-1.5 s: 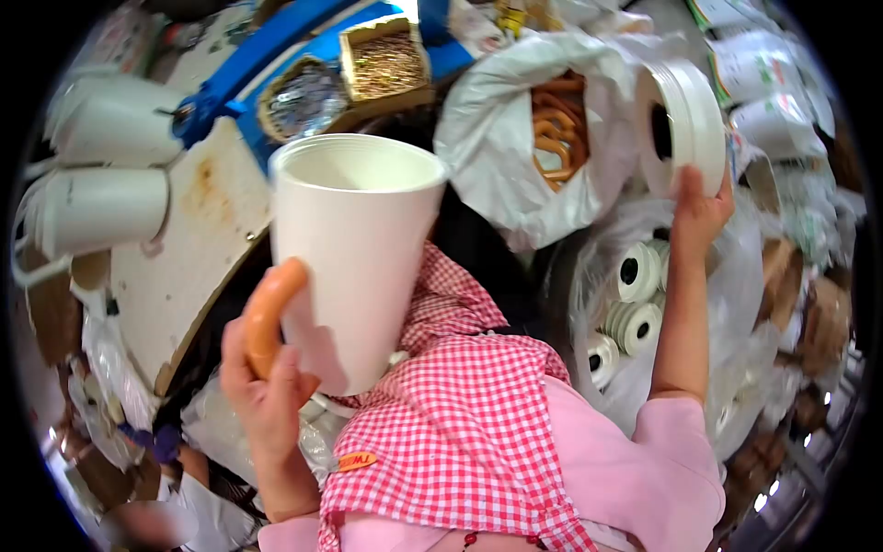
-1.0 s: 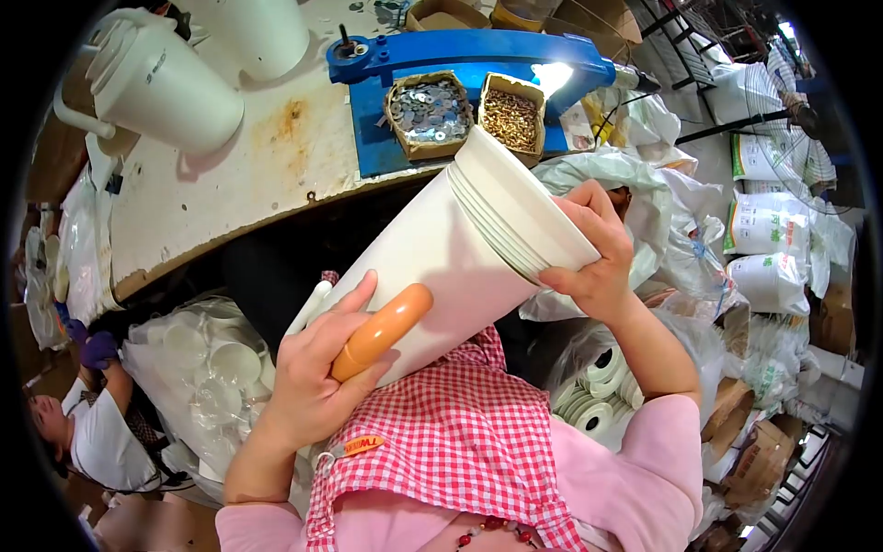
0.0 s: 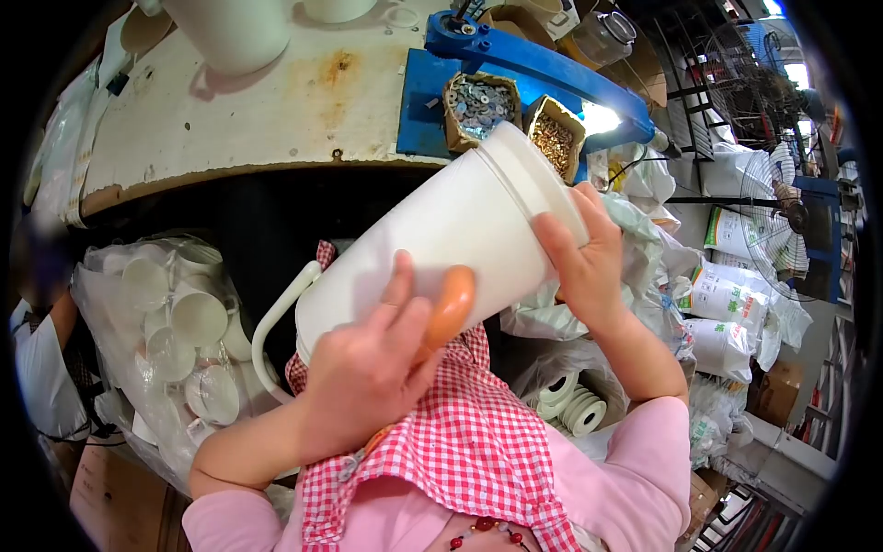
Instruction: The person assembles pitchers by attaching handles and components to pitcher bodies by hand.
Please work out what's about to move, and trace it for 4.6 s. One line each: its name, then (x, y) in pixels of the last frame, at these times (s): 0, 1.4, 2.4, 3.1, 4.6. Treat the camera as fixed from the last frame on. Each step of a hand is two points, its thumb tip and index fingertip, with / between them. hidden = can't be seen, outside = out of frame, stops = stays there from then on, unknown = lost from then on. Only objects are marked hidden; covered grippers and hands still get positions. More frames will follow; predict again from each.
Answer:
round white base cap: (538, 186) (96, 155) hidden hidden hidden
white pitcher body: (232, 28) (232, 28) (266, 220) (349, 275) (365, 271)
right hand: (534, 227)/(536, 199) (510, 184)/(483, 192) (333, 145)/(345, 134) (557, 128)/(558, 126) outside

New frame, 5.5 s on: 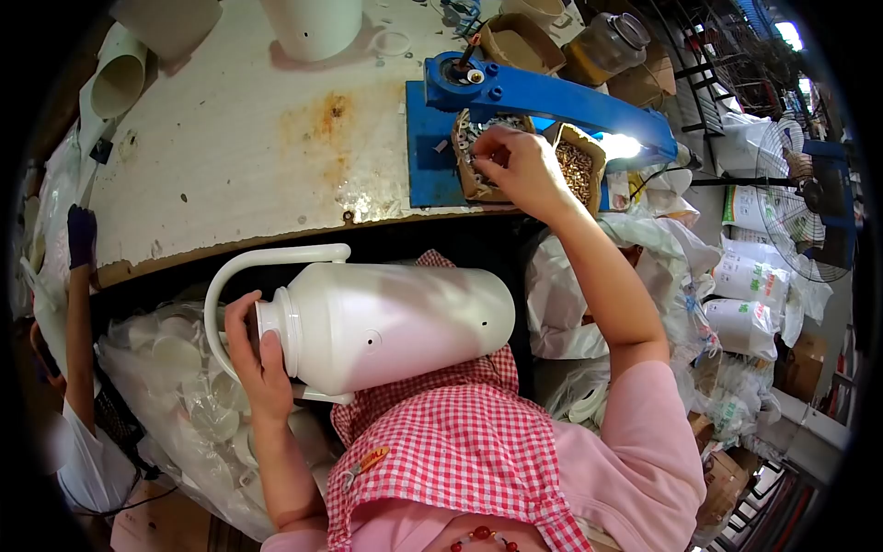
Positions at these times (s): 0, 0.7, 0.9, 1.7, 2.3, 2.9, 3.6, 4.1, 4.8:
white pitcher body: (393, 324) (391, 325) (372, 328) (293, 298) (304, 298) (309, 124) (513, 80) (522, 89) (554, 121)
small silver washer: hidden (526, 77) (489, 30) (480, 36) hidden hidden hidden hidden hidden
left hand: (268, 330)/(255, 295) (264, 335)/(252, 297) (234, 353)/(220, 315) (124, 396)/(129, 347) (129, 388)/(139, 338) (99, 256)/(116, 220) (322, 43)/(344, 45) (339, 52)/(359, 61) (491, 59)/(484, 19)
right hand: (482, 163)/(481, 153) (541, 71)/(555, 66) (505, 22)/(525, 25) (491, 36)/(486, 31) (478, 42)/(471, 21) (489, 72)/(469, 49) (659, 120)/(650, 105) (658, 120)/(649, 106) (624, 274)/(623, 268)

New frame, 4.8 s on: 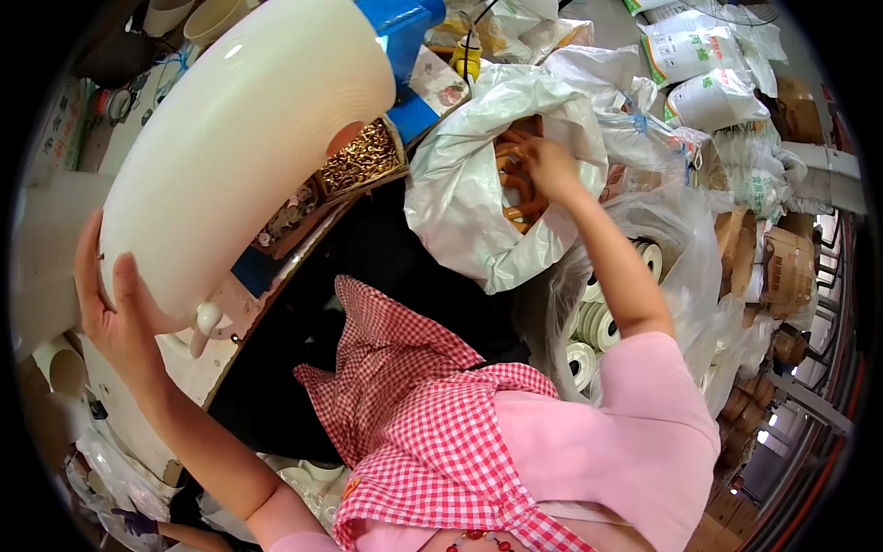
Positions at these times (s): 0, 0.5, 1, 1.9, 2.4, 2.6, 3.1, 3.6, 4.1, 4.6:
white pitcher body: (237, 159) (235, 152) (230, 153) (167, 289) (159, 291) (141, 293) (133, 294) (145, 272) (211, 194) (140, 380)
curved orange handle: hidden (530, 158) (549, 180) (148, 239) hidden hidden hidden (83, 206) (97, 119) (66, 405)
left hand: (121, 246)/(100, 215) (114, 250)/(98, 221) (116, 249)/(98, 219) (129, 268)/(93, 251) (132, 273)/(100, 250) (131, 277)/(100, 254) (128, 272)/(94, 250) (126, 276)/(81, 256) (90, 161)/(87, 167) (85, 461)/(84, 452)
right hand: (529, 154)/(525, 147) (531, 182)/(533, 157) (538, 205)/(557, 189) (76, 249)/(89, 234) (89, 269)/(81, 238) (90, 272)/(80, 243) (92, 264)/(87, 234) unknown

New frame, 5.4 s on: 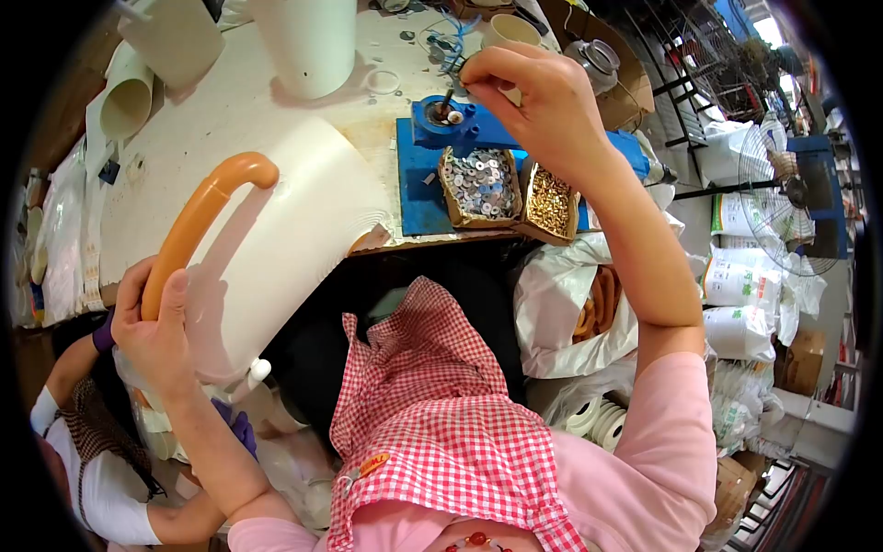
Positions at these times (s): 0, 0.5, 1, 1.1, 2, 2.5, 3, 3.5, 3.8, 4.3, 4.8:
white pitcher body: (276, 248) (270, 254) (285, 250) (284, 247) (286, 235) (272, 225) (376, 132) (415, 118) (415, 127) (439, 154) (443, 154)
curved orange handle: (196, 217) (199, 226) (217, 219) (213, 220) (203, 208) (183, 198) (315, 58) (358, 52) (373, 47) (436, 38) (441, 57)
small brass rivet: (459, 77) (451, 90) (447, 92) (450, 88) (450, 88) (450, 88) hidden hidden hidden hidden hidden
small silver washer: hidden hidden hidden hidden (482, 145) (451, 84) hidden hidden hidden hidden hidden
left hand: (173, 268)/(162, 258) (184, 275)/(167, 265) (201, 265)/(181, 253) (196, 270)/(175, 257) (180, 261)/(164, 247) (163, 254)/(154, 246) (273, 93)/(243, 85) (316, 79)/(287, 72) (333, 59)/(316, 54) (470, 58)/(440, 61) (467, 83)/(432, 73)
right hand: (480, 86)/(479, 79) (466, 84)/(460, 76) (466, 83)/(454, 85) (484, 103)/(472, 94) (489, 155)/(485, 145) (469, 95)/(471, 97) (500, 116)/(474, 102) (515, 122)/(492, 107) (512, 119)/(484, 119) (508, 121)/(485, 112) (505, 124)/(484, 110)

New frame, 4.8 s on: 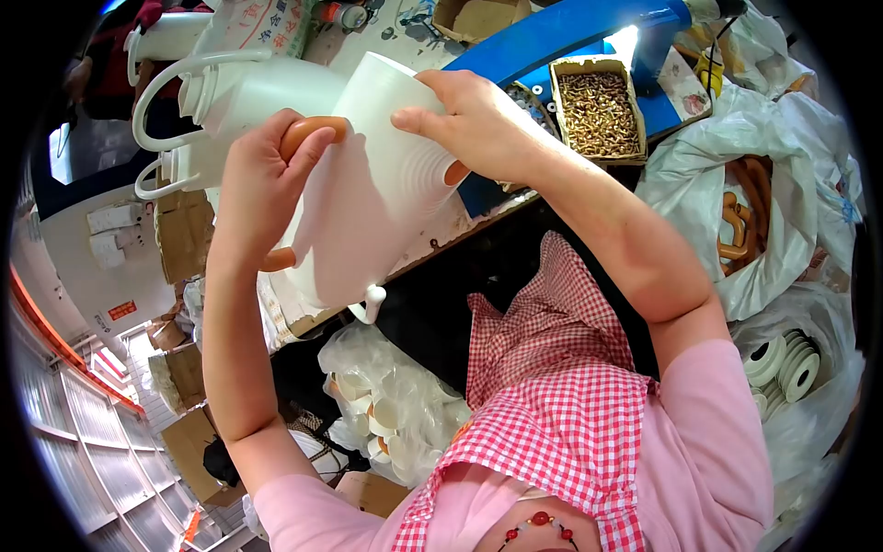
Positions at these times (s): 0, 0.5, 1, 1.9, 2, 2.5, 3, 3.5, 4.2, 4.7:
white pitcher body: (373, 186) (375, 181) (347, 190) (504, 242) (489, 234) (549, 318) (543, 322) (528, 321) (271, 318) (250, 294)
curved orange handle: (297, 138) (301, 141) (297, 143) (461, 352) (438, 339) (488, 358) (456, 382) (448, 393) (246, 399) (252, 327)
round white base cap: hidden hidden hidden (760, 352) (767, 364) (629, 249) (645, 271) (613, 263) (314, 273) (302, 279)
left hand: (329, 132)/(315, 140) (333, 131)/(316, 137) (323, 128)/(323, 126) (503, 350)/(486, 316) (473, 341)/(463, 308) (507, 368)/(503, 329) (489, 380)/(481, 343) (495, 387)/(481, 349) (271, 363)/(263, 348) (268, 257)/(239, 236)
right hand: (401, 117)/(412, 96) (401, 117)/(417, 107) (397, 126)/(421, 107) (755, 371)/(750, 376) (775, 392)/(772, 381) (645, 360)/(671, 296) (622, 395)/(636, 304) (598, 369)/(604, 288) (617, 185)/(586, 199) (598, 204)/(584, 212)

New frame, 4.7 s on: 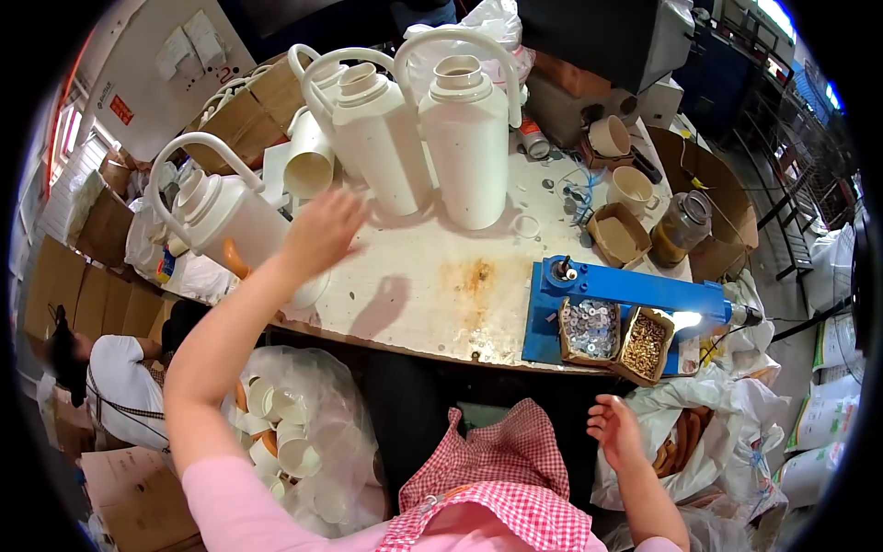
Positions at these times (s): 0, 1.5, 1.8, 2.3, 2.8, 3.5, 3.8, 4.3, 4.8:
white pitcher body: (466, 152) (487, 446) stops
small silver washer: hidden hidden hidden hidden hidden hidden (577, 322) (576, 248) (566, 262)
left hand: (359, 248)/(365, 207) (421, 413)/(421, 393) (422, 409)/(422, 388) (421, 409)/(421, 387) (423, 407)/(423, 387) (424, 406)/(424, 385) (424, 404)/(423, 382) (426, 401)/(425, 381) (405, 387)/(412, 383)
right hand: (616, 397)/(601, 398) (638, 335)/(638, 329) (643, 336)/(647, 329) (573, 255)/(571, 250) (567, 251)/(568, 251) (571, 330)/(568, 322) (588, 327)/(586, 322) (590, 251)/(588, 251) (591, 305)/(599, 307)

